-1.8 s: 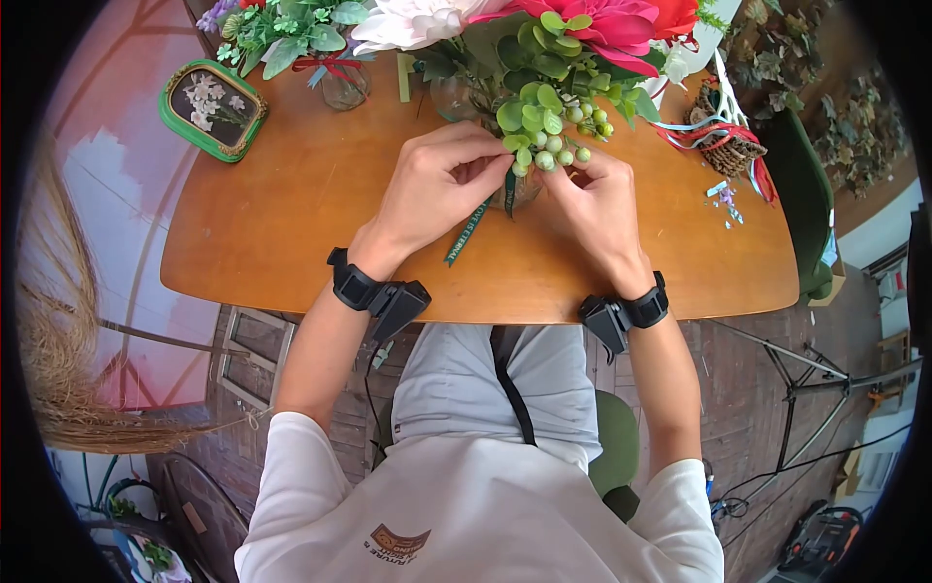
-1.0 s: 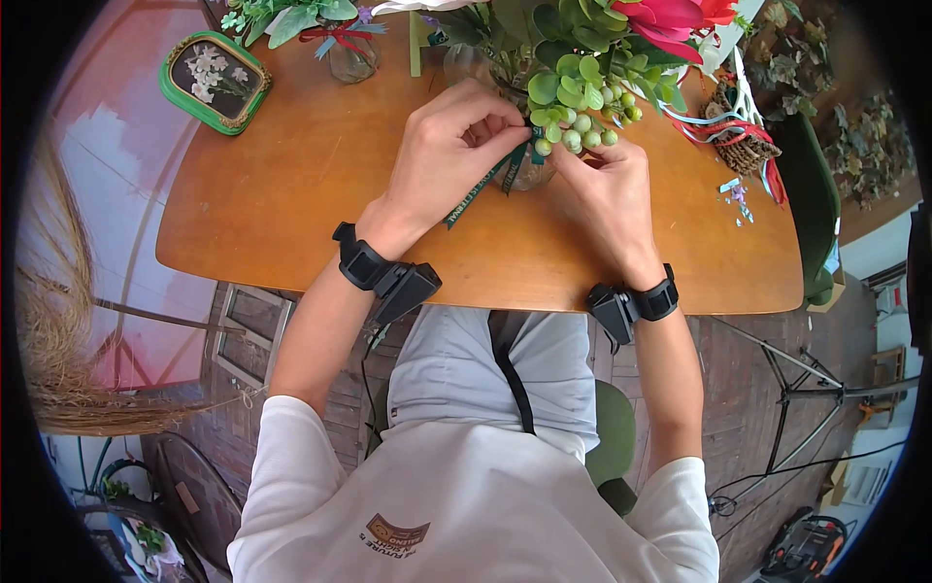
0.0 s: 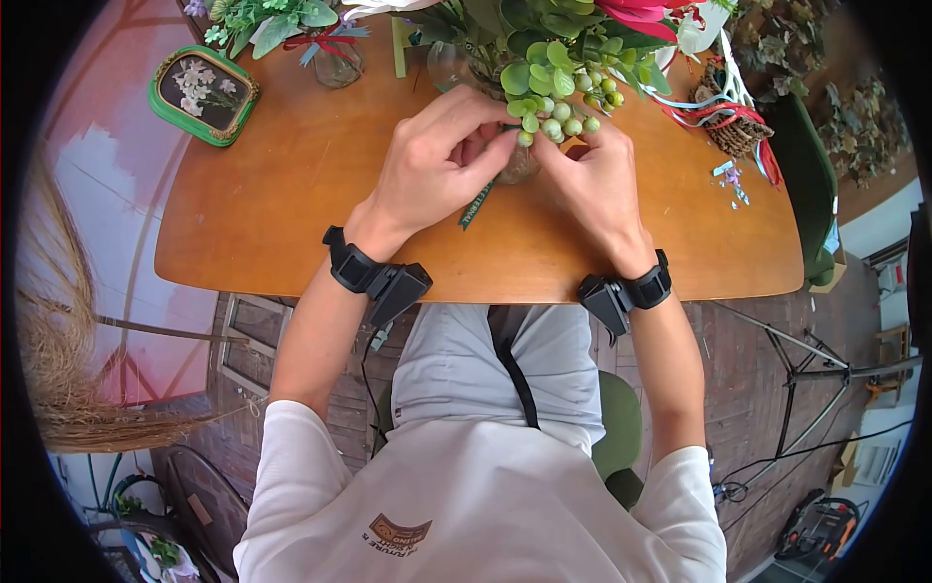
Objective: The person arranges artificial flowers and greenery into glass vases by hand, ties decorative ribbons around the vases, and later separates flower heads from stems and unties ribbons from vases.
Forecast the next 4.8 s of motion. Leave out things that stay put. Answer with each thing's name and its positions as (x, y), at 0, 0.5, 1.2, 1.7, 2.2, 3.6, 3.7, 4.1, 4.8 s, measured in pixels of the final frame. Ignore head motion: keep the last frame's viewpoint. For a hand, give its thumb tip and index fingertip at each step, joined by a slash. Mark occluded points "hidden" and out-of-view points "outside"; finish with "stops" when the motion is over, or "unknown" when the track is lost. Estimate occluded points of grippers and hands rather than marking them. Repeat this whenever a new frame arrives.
dark green printed ribbon: (513, 134) (516, 139) (499, 116) (494, 119) (497, 121) (533, 114) (531, 112) (535, 113) (524, 107)
left hand: (518, 141)/(511, 120) (482, 117)/(483, 110) (455, 108)/(460, 100) (455, 104)/(462, 93) (470, 118)/(474, 103) (475, 95)/(479, 83) (472, 95)/(473, 87) (471, 90)/(481, 79) (448, 105)/(450, 88)
right hand: (537, 142)/(541, 117) (555, 129)/(560, 107) (584, 109)/(592, 109) (592, 111)/(589, 98) (577, 108)/(556, 103) (580, 100)/(571, 101) (575, 101)/(569, 107) (569, 99)/(565, 83) (521, 123)/(538, 72)

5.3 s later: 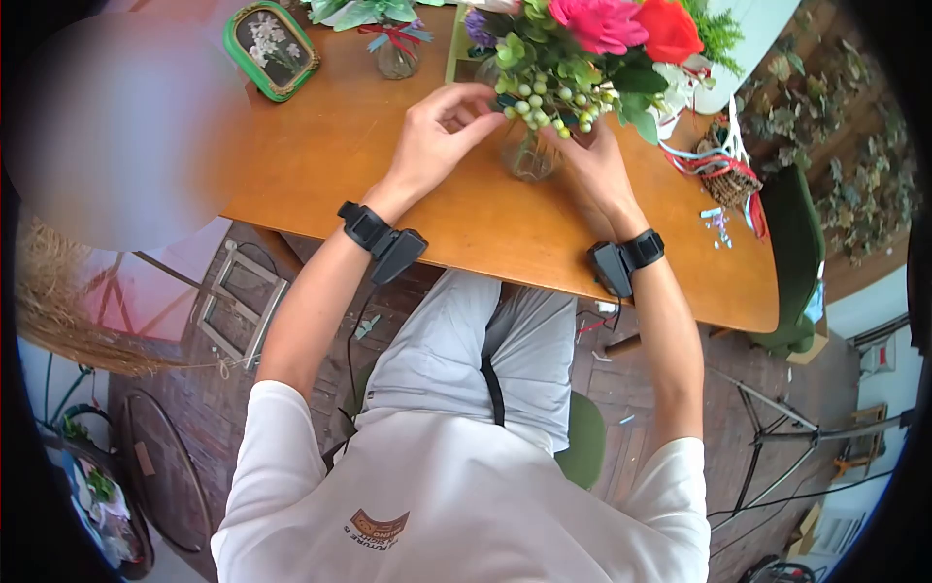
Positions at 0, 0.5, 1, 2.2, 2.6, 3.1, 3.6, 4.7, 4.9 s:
clear glass vase with large flower bouquet: (532, 153) (532, 153) (532, 153) (532, 160) (527, 156) (513, 150) (522, 132) (509, 138) (514, 123)
dark green printed ribbon: (507, 103) hidden hidden (531, 120) stops
left hand: (496, 122)/(493, 101) (506, 138)/(510, 132) (502, 152)/(497, 149) (514, 138)/(515, 125) (499, 140)/(508, 122) (529, 176)/(528, 147) (538, 167)/(533, 143) (494, 161)/(500, 143) (486, 144)/(498, 125)
right hand: (550, 127)/(566, 95) (561, 118)/(565, 103) (562, 126)/(569, 109) (588, 132)/(584, 123) (574, 148)/(578, 137) (560, 153)/(571, 127) (552, 127)/(572, 104) (542, 133)/(552, 114) (543, 132)/(569, 89)

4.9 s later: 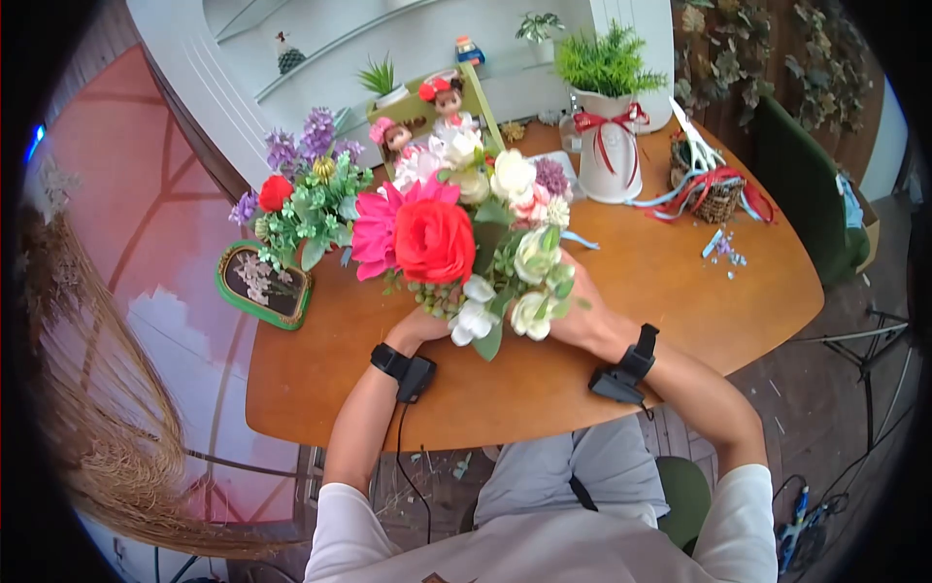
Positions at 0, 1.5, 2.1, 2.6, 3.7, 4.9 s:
clear glass vase with large flower bouquet: (488, 291) (514, 290) (510, 298) (509, 303) stops
dark green printed ribbon: (489, 313) (489, 313) (489, 313) (485, 310) (492, 300) (495, 295)
left hand: (478, 313)/(481, 287) (530, 327)/(493, 263) (523, 330)/(496, 279) (531, 324)/(508, 266) (475, 310)/(475, 298) (467, 292)/(465, 277)
right hand: (508, 309)/(510, 254) (523, 297)/(524, 259) (520, 301)/(526, 282) (507, 301)/(510, 265) (539, 284)/(534, 268) (547, 277)/(535, 255)

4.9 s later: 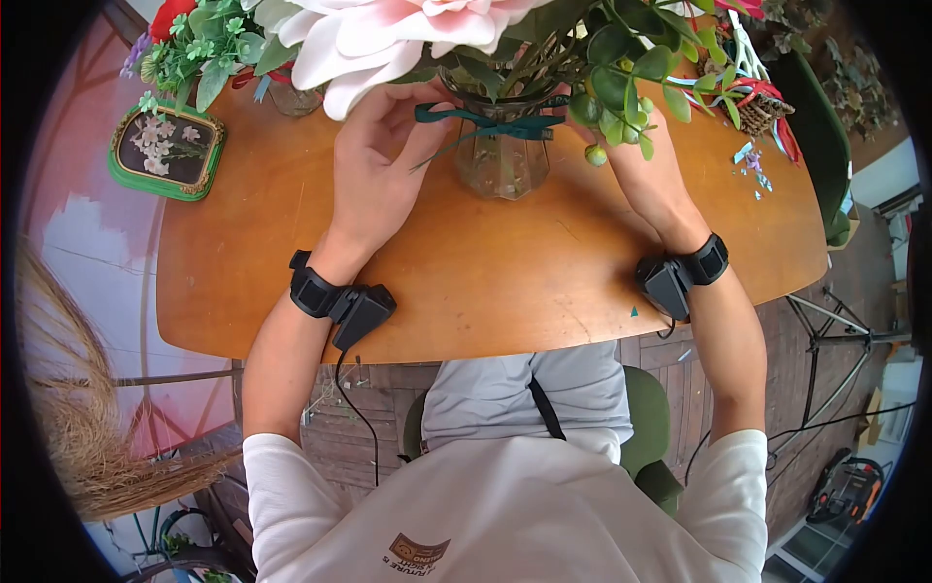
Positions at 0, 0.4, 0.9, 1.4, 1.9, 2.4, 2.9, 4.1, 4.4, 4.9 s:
dark green printed ribbon: (495, 127) (494, 128) (491, 125) (503, 126) (499, 128) (519, 127) (516, 128) (502, 127) (501, 127) (514, 127)
left hand: (442, 120)/(441, 98) (438, 127)/(432, 102) (414, 150)/(433, 120) (430, 133)/(439, 114) (455, 157)/(449, 142) (441, 157)/(464, 131) (432, 118)/(436, 98) (428, 111)/(446, 127) (434, 118)/(445, 113) (429, 132)/(433, 107)

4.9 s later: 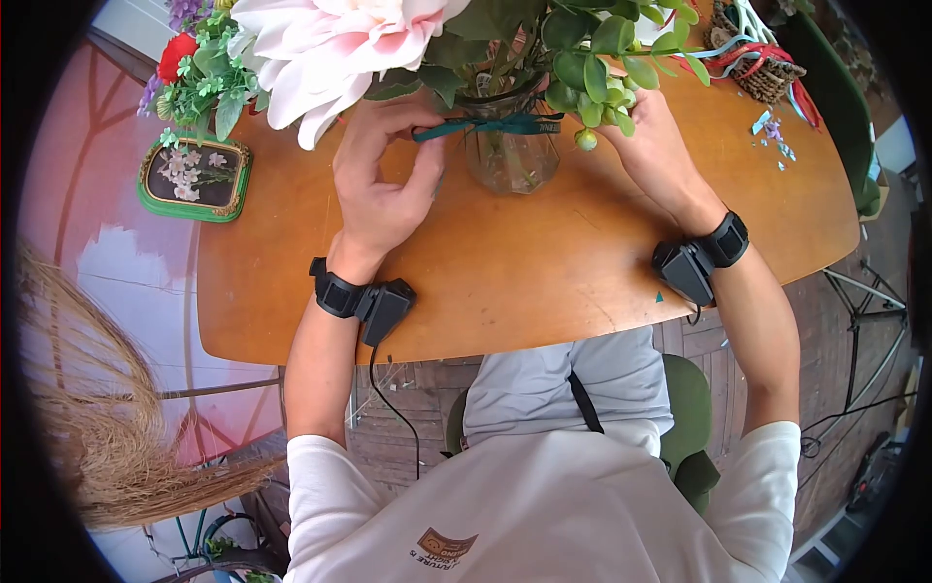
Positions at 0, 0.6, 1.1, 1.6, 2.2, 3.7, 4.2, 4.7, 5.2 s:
left hand: (432, 137)/(431, 113) (433, 143)/(441, 119) (432, 151)/(437, 150) (438, 125)/(455, 135) (424, 114)/(456, 124) (421, 112)/(452, 119) (416, 115)/(443, 115) (415, 114)/(443, 115) (427, 126)/(431, 154)
right hand: (571, 105)/(545, 76) (570, 109)/(548, 81) (569, 110)/(543, 93) (583, 99)/(545, 83) (585, 102)/(554, 91) (579, 97)/(551, 81) (589, 94)/(550, 73) (582, 96)/(548, 74) (578, 83)/(549, 78)

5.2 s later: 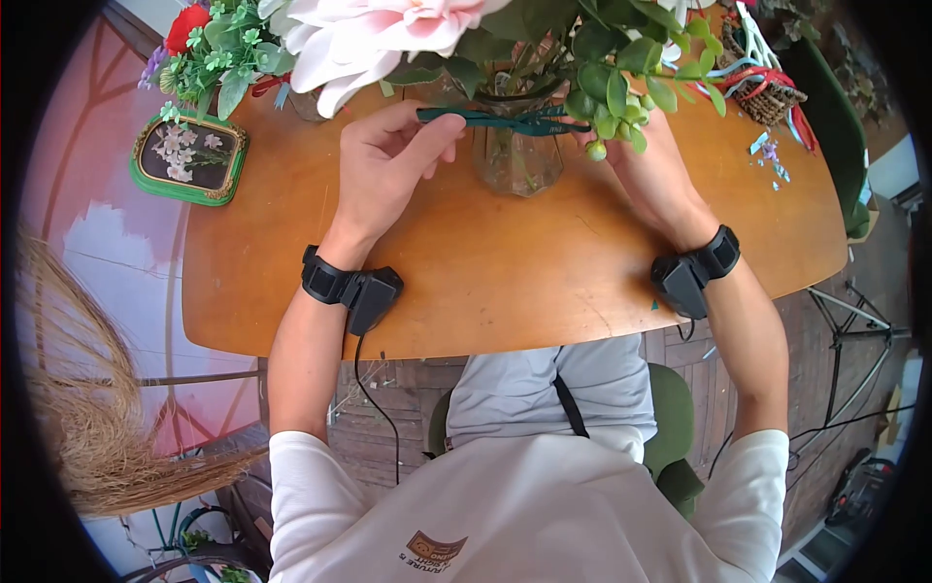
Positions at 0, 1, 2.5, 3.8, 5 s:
left hand: (443, 120)/(442, 149) (497, 162)/(470, 173) (488, 159)/(481, 155) (489, 179)/(456, 176) (523, 149)/(498, 84)
right hand: (594, 92)/(565, 85) (571, 114)/(559, 105) (543, 165)/(552, 176) (543, 196)/(593, 195) (583, 130)/(569, 113)

